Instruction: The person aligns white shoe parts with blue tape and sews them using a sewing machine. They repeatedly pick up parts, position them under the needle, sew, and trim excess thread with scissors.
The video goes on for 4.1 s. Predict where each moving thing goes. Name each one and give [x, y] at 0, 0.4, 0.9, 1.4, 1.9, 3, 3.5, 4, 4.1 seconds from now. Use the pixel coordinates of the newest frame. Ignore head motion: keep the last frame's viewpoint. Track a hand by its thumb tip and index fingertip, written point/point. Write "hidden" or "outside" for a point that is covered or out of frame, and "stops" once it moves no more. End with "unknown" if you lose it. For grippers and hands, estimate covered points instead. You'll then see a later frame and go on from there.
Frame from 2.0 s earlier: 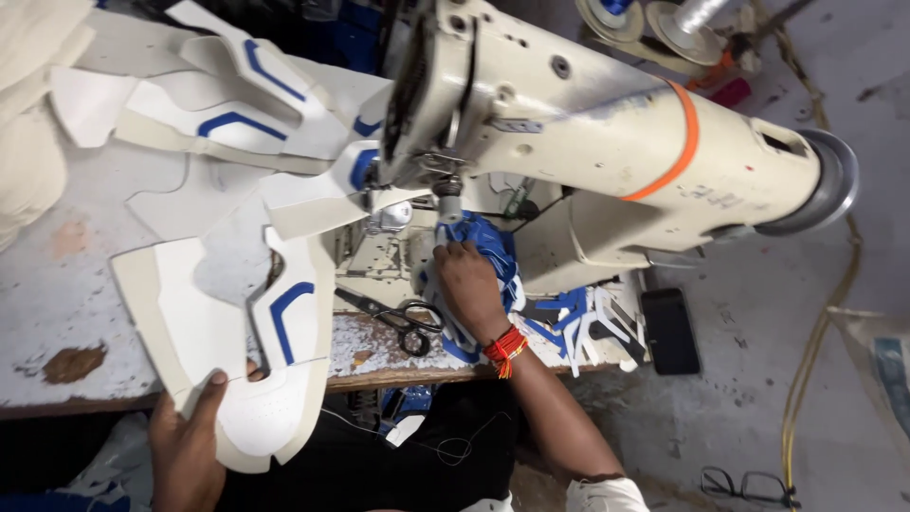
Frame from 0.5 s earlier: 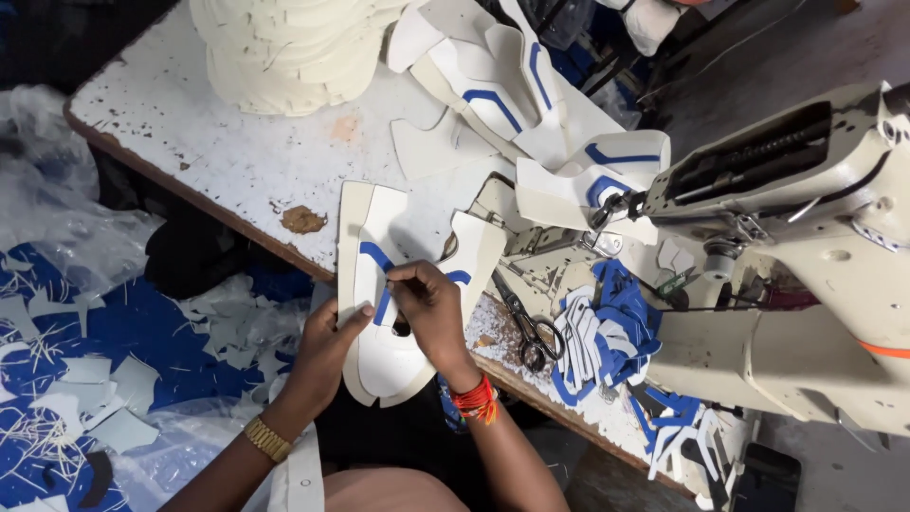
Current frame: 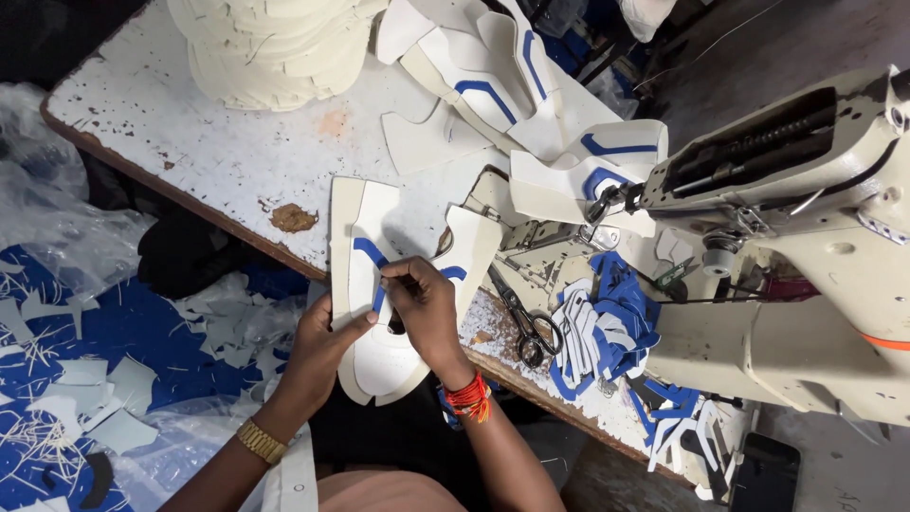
white shoe upper with blue trim: [398, 292] [397, 292] [409, 299] [412, 298] [413, 307] [426, 311] [460, 355] [485, 316] [484, 305]
angled blue strip: [381, 269] [381, 271] [397, 277] [405, 283] [414, 281] [430, 287] [498, 345] [526, 315] [526, 304]
left hand: [371, 317]/[372, 303] [375, 320]/[372, 303] [384, 326]/[381, 301] [391, 333]/[387, 303] [398, 337]/[408, 324] [404, 330]/[417, 309] [441, 369]/[476, 357] [481, 315]/[520, 311] [483, 306]/[519, 302]
right hand: [390, 284]/[385, 275] [395, 284]/[390, 276] [400, 279]/[418, 228] [412, 290]/[393, 265] [425, 293]/[400, 250] [433, 289]/[418, 252] [496, 350]/[512, 306] [538, 317]/[555, 282] [538, 307]/[553, 274]

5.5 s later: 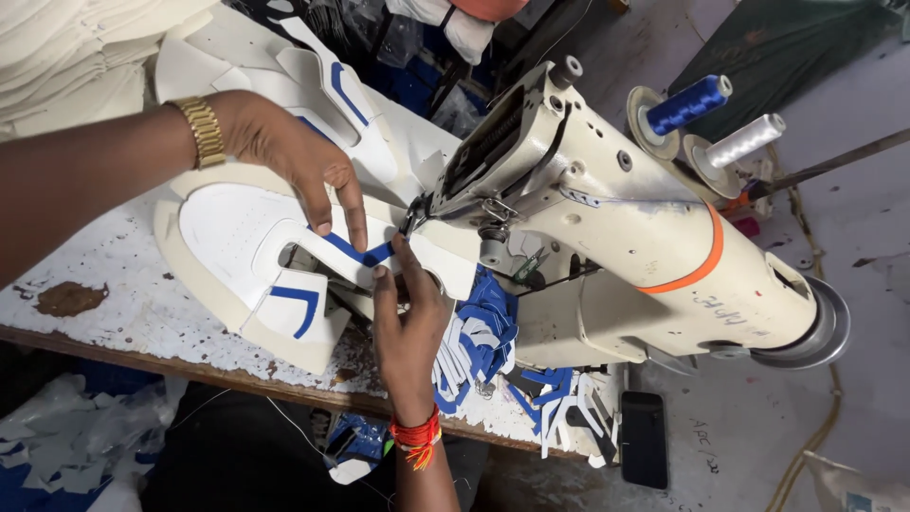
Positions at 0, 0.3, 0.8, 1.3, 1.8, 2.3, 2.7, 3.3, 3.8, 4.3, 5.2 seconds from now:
white shoe upper with blue trim: [313, 263] [328, 281] [335, 288] [357, 276] [375, 277] [400, 291] [429, 286] [420, 271] [425, 253] stops
angled blue strip: [365, 259] [377, 261] [384, 257] [391, 244] [395, 226] [396, 239] [403, 245] [399, 220] [408, 197] [405, 199] [417, 216]
white shoe upper with blue trim: [405, 164] [405, 164] [405, 164] [405, 164] [405, 164] [405, 164] [405, 164] [405, 164] [405, 164] [405, 164] [362, 201]
left hand: [319, 242]/[356, 251] [331, 268]/[369, 262] [338, 274]/[377, 253] [353, 260]/[390, 241] [358, 264]/[386, 237] [389, 294]/[404, 258] [392, 296]/[407, 268] [395, 271]/[404, 248] [399, 237]/[391, 224] [394, 246]/[393, 226] [347, 232]/[337, 203]
right hand: [385, 270]/[401, 235] [383, 278]/[401, 235] [366, 291]/[399, 240] [379, 292]/[401, 242] [389, 291]/[399, 243] [462, 352]/[460, 294] [503, 341]/[486, 311] [453, 301]/[460, 272] [466, 267]/[487, 239] [421, 379]/[425, 346] [378, 405]/[392, 354]

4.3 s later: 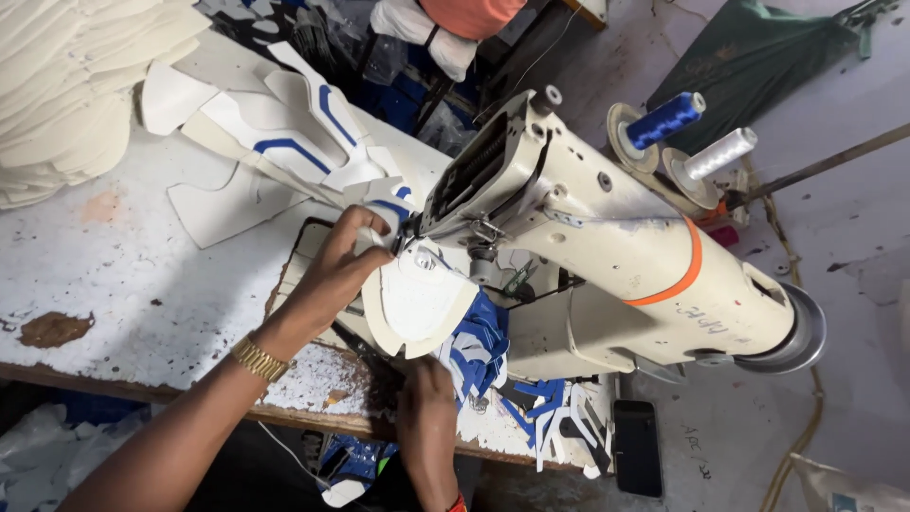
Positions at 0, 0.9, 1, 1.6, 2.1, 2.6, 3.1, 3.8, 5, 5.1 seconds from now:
white shoe upper with blue trim: [415, 270] [417, 270] [417, 270] [417, 270] [417, 270] [417, 270] [417, 270] [369, 276] [401, 288] [406, 287]
angled blue strip: [400, 213] [411, 230] [411, 230] [411, 230] [411, 230] [411, 230] [411, 230] [347, 276] [405, 307] [409, 307]
black-handled scissors: [375, 364] [371, 369] [362, 355] [335, 312] [333, 307] [333, 302] [330, 383] [407, 405] stops
white shoe upper with blue trim: [363, 178] [354, 218] [351, 219] [352, 211] [353, 211] [356, 210] [301, 189] [323, 169] stops
left hand: [390, 259]/[388, 240] [341, 245]/[332, 217] [338, 249]/[327, 224] [335, 258]/[322, 232] [335, 256]/[320, 232] [335, 256]/[319, 232] [295, 207]/[275, 192] [393, 265]/[388, 251] [411, 293]/[403, 252] [412, 296]/[403, 254]
right hand: [414, 389]/[418, 357] [372, 416]/[385, 366] [358, 390]/[380, 342] [339, 343]/[360, 310] [342, 340]/[358, 308] [341, 335]/[359, 302] [347, 397]/[357, 350] [406, 342]/[425, 290] [440, 294]/[436, 257] [441, 295]/[436, 257]

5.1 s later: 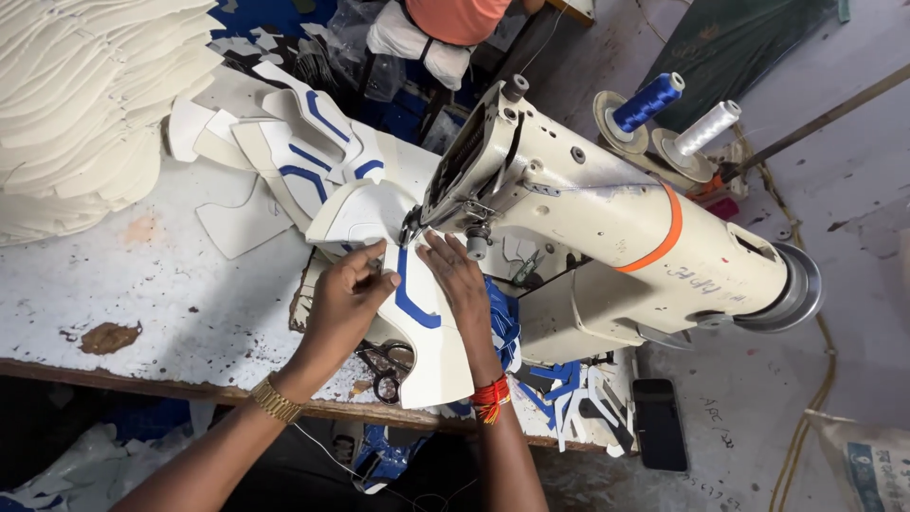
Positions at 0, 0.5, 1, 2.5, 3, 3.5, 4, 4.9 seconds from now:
white shoe upper with blue trim: [394, 277] [384, 280] [383, 264] [377, 235] [374, 237] [380, 218] [364, 226] [365, 216]
angled blue strip: [402, 299] [382, 297] [389, 275] [391, 250] [392, 248] [412, 232] hidden hidden
left hand: [397, 282]/[387, 245] [380, 278]/[381, 245] [377, 268]/[377, 238] [379, 263]/[367, 228] [379, 242]/[379, 212] [392, 221]/[410, 204] [374, 216]/[379, 200] outside
right hand: [428, 281]/[419, 245] [416, 303]/[406, 263] [400, 293]/[406, 245] [424, 292]/[405, 245] [419, 284]/[408, 238] [410, 289]/[411, 240] [424, 290]/[424, 242] [429, 381]/[426, 360]

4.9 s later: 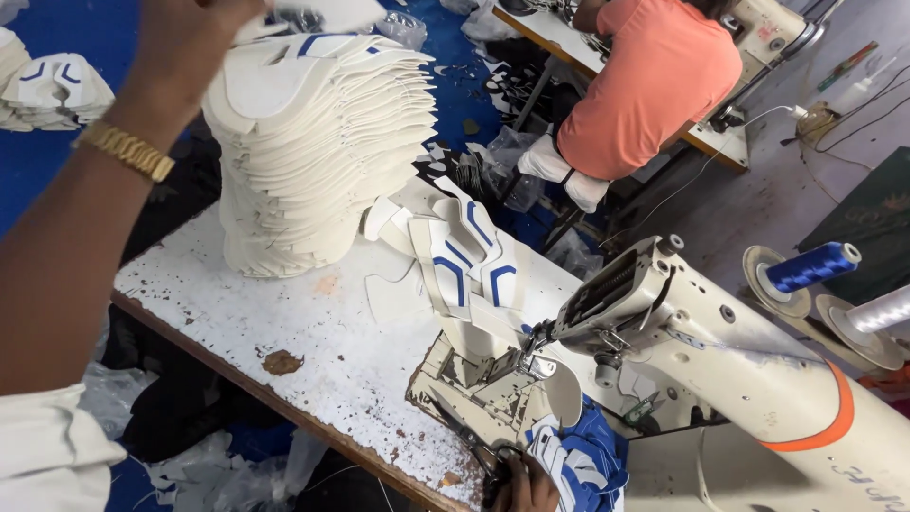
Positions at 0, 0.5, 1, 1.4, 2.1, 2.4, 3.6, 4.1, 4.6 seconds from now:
white shoe upper with blue trim: [306, 14] [381, 399] [355, 391] [351, 373] [335, 402] [347, 402] [347, 400] [366, 404] [374, 402]
angled blue strip: hidden hidden hidden hidden hidden [552, 447] [334, 375] [366, 377] [371, 384]
left hand: [275, 20]/[257, 2] [377, 476]/[370, 424] [335, 416]/[340, 409] [333, 406]/[326, 391] [312, 426]/[311, 410] [326, 424]/[322, 411] [332, 424]/[327, 396] [353, 433]/[350, 398] [359, 437]/[346, 390]
right hand: [510, 482]/[513, 458] [377, 442]/[409, 390] [399, 432]/[397, 400] [567, 455]/[573, 432] [623, 439]/[626, 432] [578, 436]/[576, 430] [342, 389]/[335, 381] [362, 388]/[377, 343] [370, 390]/[370, 373]

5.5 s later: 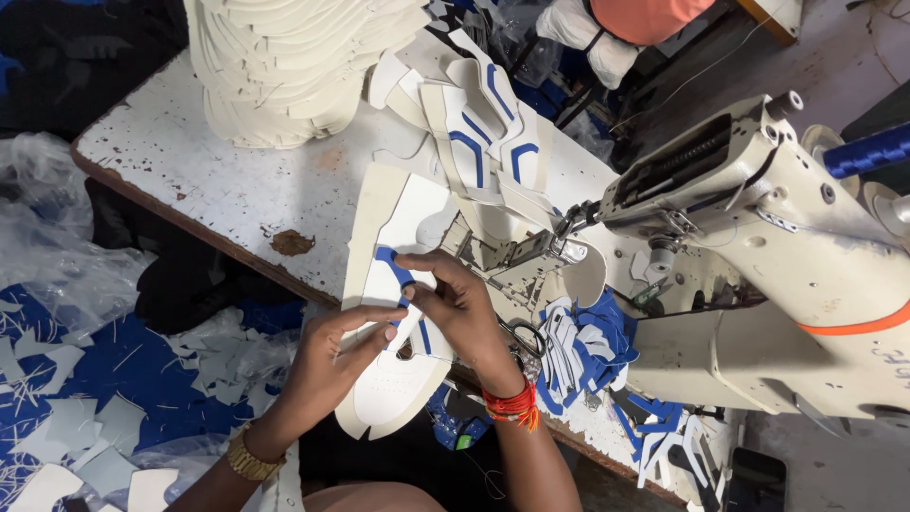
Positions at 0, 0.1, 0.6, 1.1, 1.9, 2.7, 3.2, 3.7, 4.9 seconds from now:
white shoe upper with blue trim: [402, 306] [403, 304] [365, 298] [353, 303] [383, 327] [433, 343] [453, 292] [453, 262] [464, 270]
angled blue strip: [405, 283] [405, 282] [352, 266] [331, 277] [398, 295] [480, 332] [500, 289] [501, 268] [519, 255]
left hand: [392, 333]/[403, 311] [394, 332]/[404, 309] [348, 307]/[355, 288] [332, 314]/[337, 295] [378, 345]/[394, 325] [435, 361]/[458, 352] [465, 291]/[482, 291] [470, 256]/[483, 263] [486, 260]/[495, 256]
right hand: [405, 293]/[397, 263] [406, 292]/[396, 262] [395, 268]/[382, 237] [400, 261]/[395, 236] [406, 297]/[407, 265] [485, 323]/[491, 303] [514, 292]/[525, 268] [517, 285]/[530, 257] [504, 276]/[540, 245]

